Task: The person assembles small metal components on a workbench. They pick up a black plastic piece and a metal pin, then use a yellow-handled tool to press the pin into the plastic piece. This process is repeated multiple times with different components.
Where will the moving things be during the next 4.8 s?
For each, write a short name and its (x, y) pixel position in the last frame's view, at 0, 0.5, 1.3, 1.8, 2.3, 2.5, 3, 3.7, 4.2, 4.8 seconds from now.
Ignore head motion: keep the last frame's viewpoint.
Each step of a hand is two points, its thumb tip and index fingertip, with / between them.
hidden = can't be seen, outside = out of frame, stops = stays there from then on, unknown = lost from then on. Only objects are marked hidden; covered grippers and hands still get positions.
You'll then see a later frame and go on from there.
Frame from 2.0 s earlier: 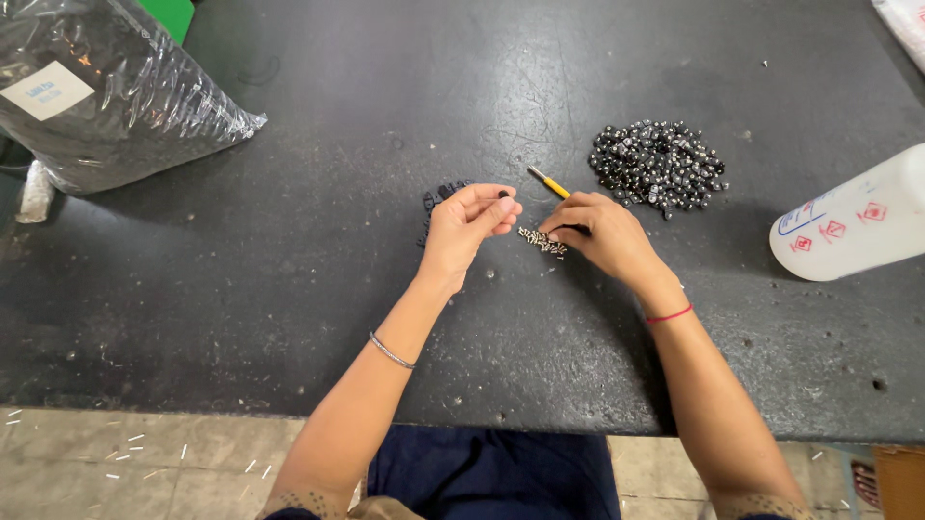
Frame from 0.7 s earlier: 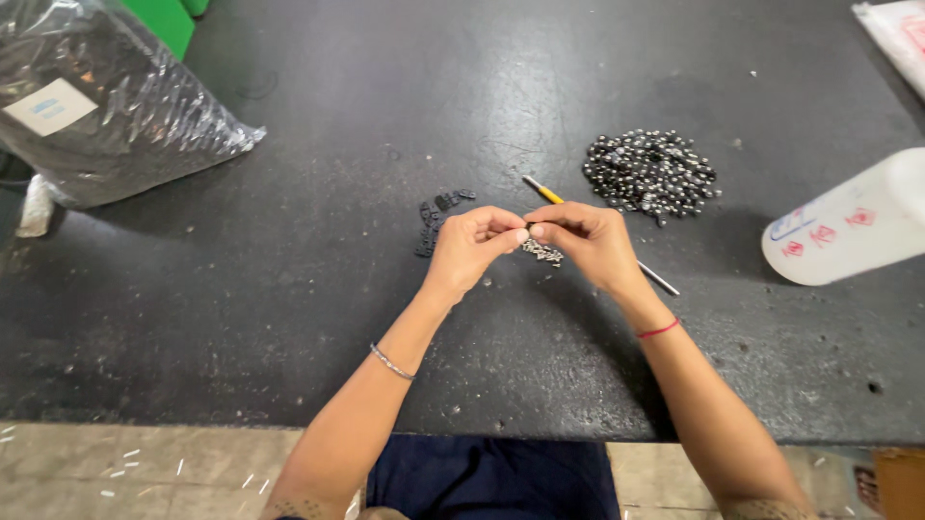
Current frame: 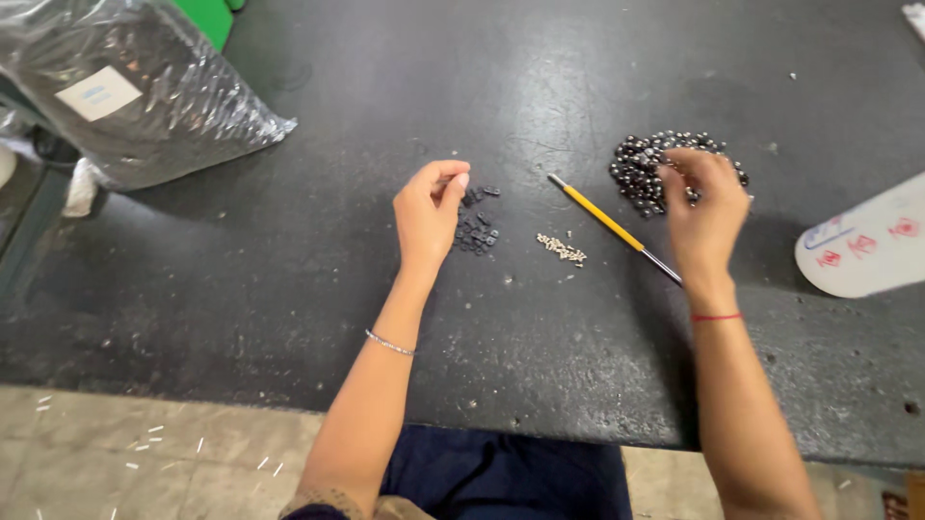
small black plastic piece: hidden hidden (532, 223) (536, 216) (545, 217) (546, 220) (553, 224) (597, 164) (597, 164) (572, 153)
left hand: (466, 178)/(465, 168) (484, 223)/(490, 218) (525, 222)/(531, 213) (530, 224)/(534, 209) (539, 226)/(538, 215) (542, 228)/(539, 216) (544, 236)/(546, 223) (536, 228)/(534, 221) (506, 198)/(505, 192) (494, 189)/(494, 178)
right hand: (660, 168)/(665, 155) (591, 231)/(585, 220) (579, 235)/(576, 230) (570, 223)/(567, 210) (559, 222)/(559, 215) (558, 223)/(560, 215) (562, 227)/(562, 215) (569, 232)/(560, 232) (622, 177)/(621, 165) (576, 160)/(579, 153)

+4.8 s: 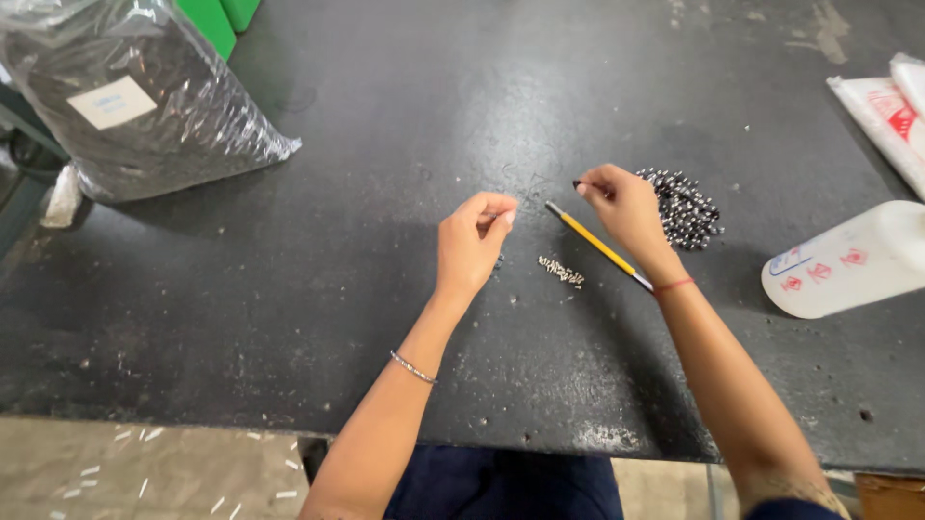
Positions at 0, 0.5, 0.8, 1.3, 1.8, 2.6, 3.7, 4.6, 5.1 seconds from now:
small black plastic piece: (577, 183) (547, 231) (530, 218) (526, 216) (530, 218) (525, 218) (553, 236) (550, 249) (553, 254)
left hand: (510, 213)/(511, 202) (540, 232)/(539, 226) (525, 224)/(528, 213) (521, 222)/(522, 213) (525, 222)/(527, 216) (522, 222)/(521, 220) (547, 243)/(544, 236) (542, 257)/(541, 251) (546, 261)/(543, 256)
right hand: (579, 190)/(582, 184) (552, 245)/(553, 239) (542, 264)/(552, 253) (544, 259)/(550, 255) (554, 259)/(559, 249) (545, 258)/(551, 254) (558, 241)/(562, 234) (557, 251)/(555, 245) (558, 251)/(559, 248)

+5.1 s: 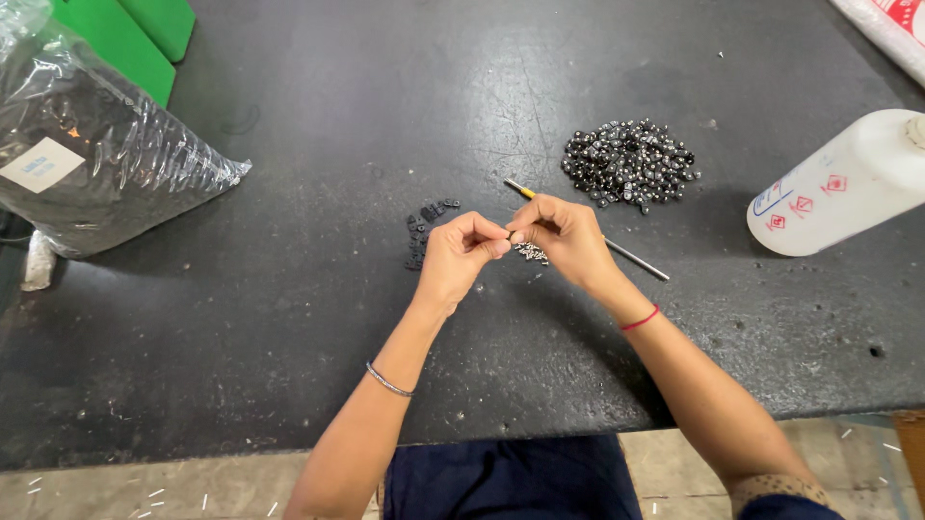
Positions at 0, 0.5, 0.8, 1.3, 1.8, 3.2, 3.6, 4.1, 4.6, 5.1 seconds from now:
left hand: (506, 243)/(502, 238) (436, 200)/(432, 186) (422, 198)/(421, 186) (448, 215)/(451, 188) (454, 214)/(454, 214) (461, 213)/(461, 211) (465, 209)/(467, 208) (467, 211)/(474, 204) stops
right hand: (516, 231)/(515, 227) (629, 149)/(631, 136) (641, 162)/(635, 151) (586, 181)/(577, 170) (530, 251)/(531, 222) (487, 260)/(487, 236) (519, 224)/(520, 217) (539, 264)/(536, 259) (554, 220)/(547, 211) (534, 231)/(529, 223)

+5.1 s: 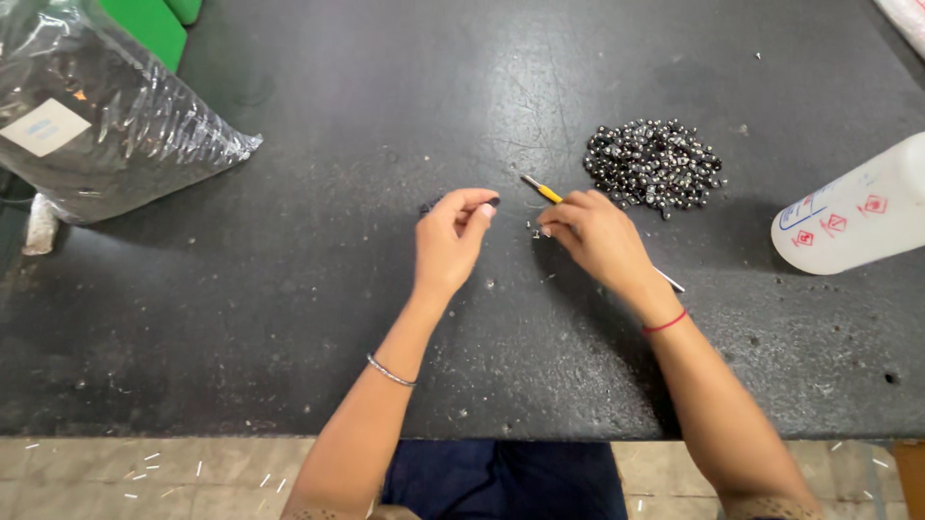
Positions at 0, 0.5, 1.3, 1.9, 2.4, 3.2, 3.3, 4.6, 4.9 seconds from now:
small black plastic piece: (494, 201) (506, 206) (523, 217) (529, 217) (516, 209) (512, 201) (511, 199) (522, 215) (523, 217)
left hand: (488, 206)/(491, 194) (499, 214)/(504, 200) (515, 223)/(515, 216) (522, 225)/(522, 219) (509, 214)/(508, 206) (508, 213)/(509, 199) (506, 211)/(508, 197) (517, 227)/(516, 218) (517, 229)/(518, 220)
right hand: (550, 230)/(545, 221) (542, 235)/(537, 228) (532, 225)/(538, 213) (539, 223)/(535, 212) (549, 222)/(544, 208) (531, 224)/(533, 219) stops

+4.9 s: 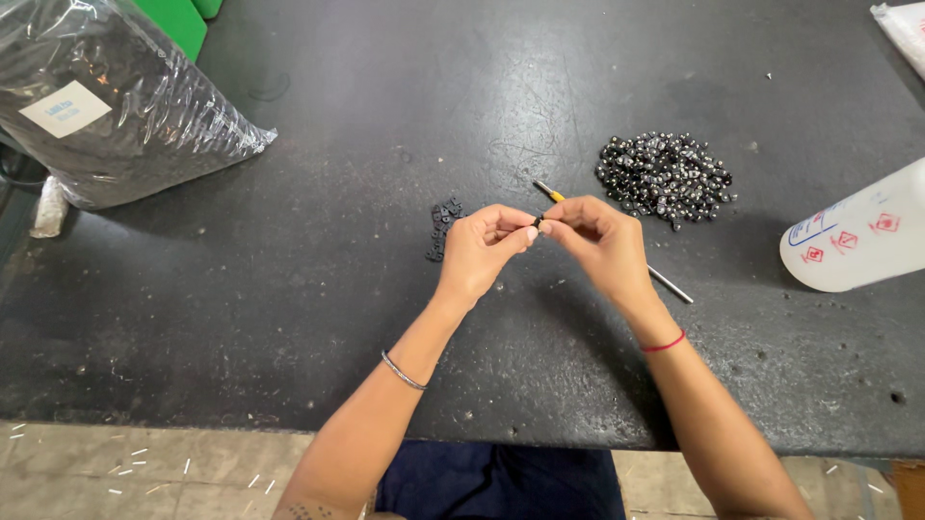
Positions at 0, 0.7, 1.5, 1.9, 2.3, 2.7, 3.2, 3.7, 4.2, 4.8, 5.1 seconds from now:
yellow-handled metal tool: (558, 198) (558, 198) (558, 198) (558, 198) (558, 198) (558, 198) (558, 198) (558, 198) (576, 212) stops
small black plastic piece: (538, 221) (540, 224) (546, 233) (543, 233) (542, 228) (544, 222) (544, 225) (538, 230) (506, 207) (492, 196) (493, 198)
left hand: (531, 232)/(532, 224) (534, 235)/(534, 227) (541, 242)/(539, 238) (540, 242)/(537, 240) (543, 237)/(540, 232) (535, 230)/(537, 222) (539, 233)/(540, 223) (539, 237)/(533, 234) (505, 213)/(500, 214) (487, 201)/(491, 188) (489, 203)/(492, 191)
right hand: (550, 227)/(551, 215) (552, 231)/(547, 219) (551, 233)/(555, 229) (550, 234)/(554, 231) (550, 228)/(552, 225) (559, 222)/(555, 210) (551, 227)/(550, 220) (550, 228)/(546, 223) (589, 223)/(597, 221) (558, 220)/(560, 204) (555, 225)/(558, 207)

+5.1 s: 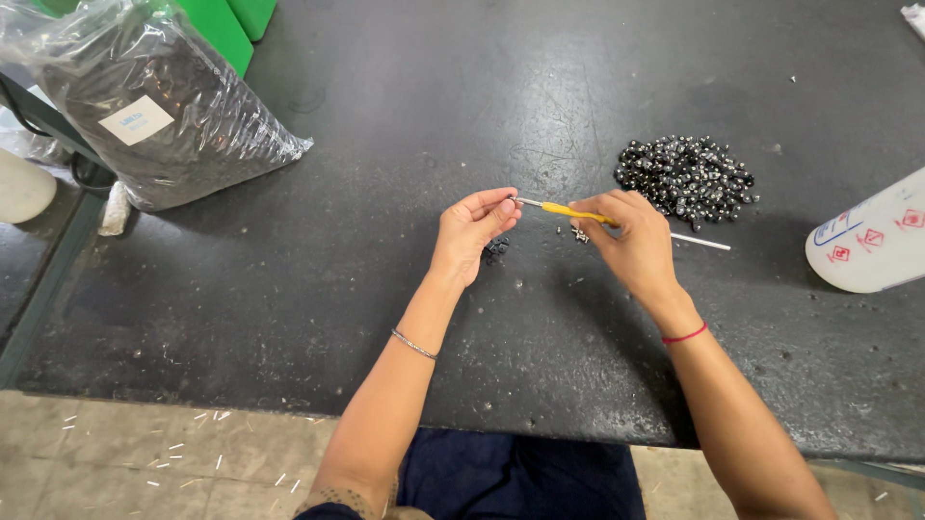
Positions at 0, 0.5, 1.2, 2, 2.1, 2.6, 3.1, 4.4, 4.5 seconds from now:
yellow-handled metal tool: (596, 217) (592, 214) (572, 219) (571, 217) (566, 216) (591, 221) (569, 216) stops

